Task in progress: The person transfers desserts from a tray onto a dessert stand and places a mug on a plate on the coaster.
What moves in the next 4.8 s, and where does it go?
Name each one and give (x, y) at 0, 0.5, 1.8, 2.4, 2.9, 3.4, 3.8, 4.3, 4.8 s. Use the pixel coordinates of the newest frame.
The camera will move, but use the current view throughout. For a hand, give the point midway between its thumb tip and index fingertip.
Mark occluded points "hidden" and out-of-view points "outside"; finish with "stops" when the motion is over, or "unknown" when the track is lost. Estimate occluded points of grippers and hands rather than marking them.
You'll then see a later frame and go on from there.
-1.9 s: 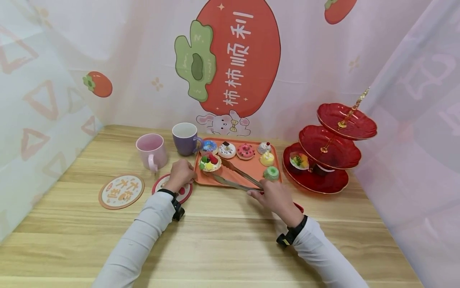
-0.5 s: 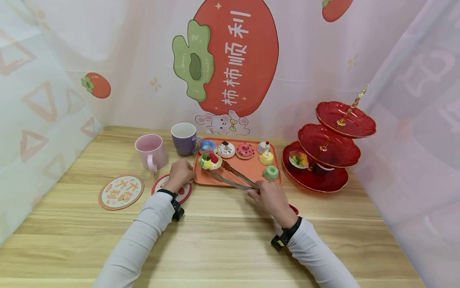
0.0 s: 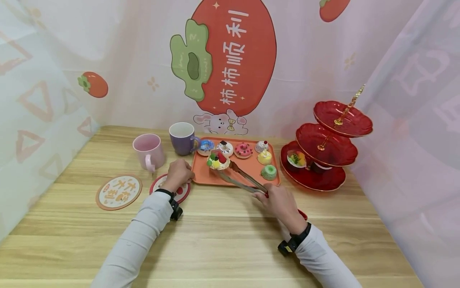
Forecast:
metal tongs with red handle: (257, 186) (274, 192) (318, 202) (338, 210) (350, 212) (351, 209) (353, 208) (354, 207) (358, 207)
cream fruit tart with strawberry: (218, 160) (235, 163) (284, 164) (306, 169) (319, 170) stops
right hand: (256, 197) (274, 203) (319, 215) (340, 222) (351, 227) (350, 223) (350, 220) (353, 220) (357, 219)

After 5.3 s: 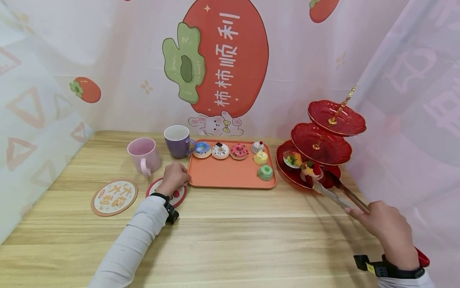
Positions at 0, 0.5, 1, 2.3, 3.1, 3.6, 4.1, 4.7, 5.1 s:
metal tongs with red handle: (355, 206) (356, 207) (357, 209) (309, 193) (283, 181) (273, 174) (266, 170) stops
right hand: (354, 218) (355, 220) (359, 224) (310, 205) (286, 193) (276, 187) (267, 183) stops

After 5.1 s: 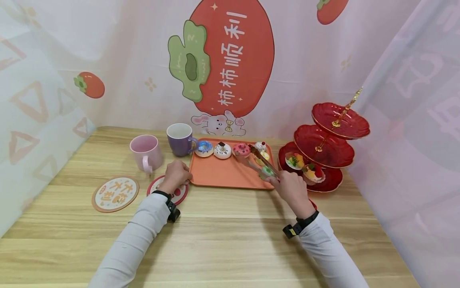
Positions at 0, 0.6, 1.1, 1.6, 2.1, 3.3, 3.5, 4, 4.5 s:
metal tongs with red handle: (269, 171) (278, 175) (297, 176) (307, 172) (325, 166) (335, 166) stops
pink frosted donut: (242, 150) (246, 151) (264, 146) (274, 138) (294, 130) (306, 136) (306, 136) (306, 140) (306, 140)
right hand: (270, 183) (281, 189) (302, 188) (312, 183) (330, 179) (339, 183) (339, 184) (338, 184) (335, 184)

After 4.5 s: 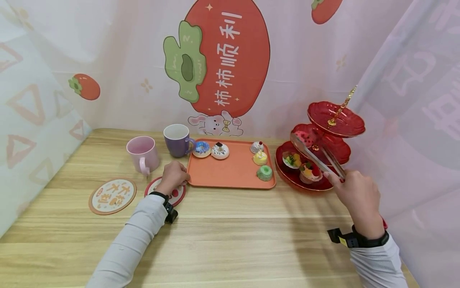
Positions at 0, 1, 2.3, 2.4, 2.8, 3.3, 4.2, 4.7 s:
metal tongs with red handle: (328, 165) (292, 166) (256, 171) (256, 171) (252, 172) (249, 172) (250, 172) (256, 176)
right hand: (332, 182) (296, 178) (260, 184) (259, 183) (254, 182) (250, 181) (249, 181) (257, 186)

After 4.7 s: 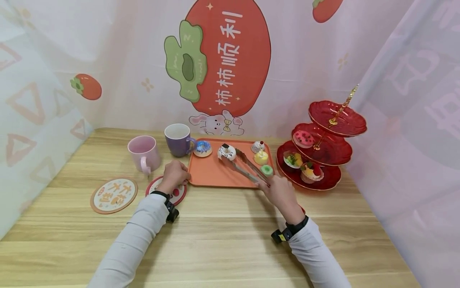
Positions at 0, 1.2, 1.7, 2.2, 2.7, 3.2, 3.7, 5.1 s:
metal tongs with red handle: (257, 175) (286, 186) (305, 187) (318, 191) (337, 192) (353, 193) (367, 191) (370, 183)
white donut with chocolate topping: (226, 153) (252, 157) (267, 155) (278, 152) (296, 150) (314, 149) (329, 149) (335, 142)
right hand: (258, 186) (292, 201) (307, 200) (321, 206) (339, 211) (356, 208) (371, 205) (367, 192)

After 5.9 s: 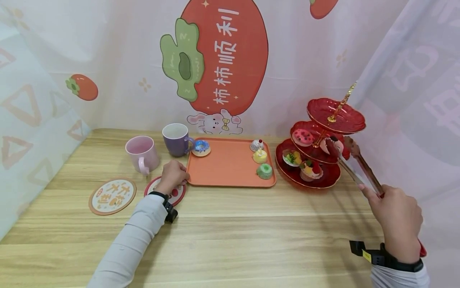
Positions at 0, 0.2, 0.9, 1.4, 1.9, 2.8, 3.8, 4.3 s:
metal tongs with red handle: (369, 182) (369, 182) (346, 185) (318, 179) (294, 176) (262, 181) (237, 171) (231, 165)
right hand: (367, 194) (367, 195) (348, 199) (322, 192) (298, 190) (265, 193) (240, 182) (232, 177)

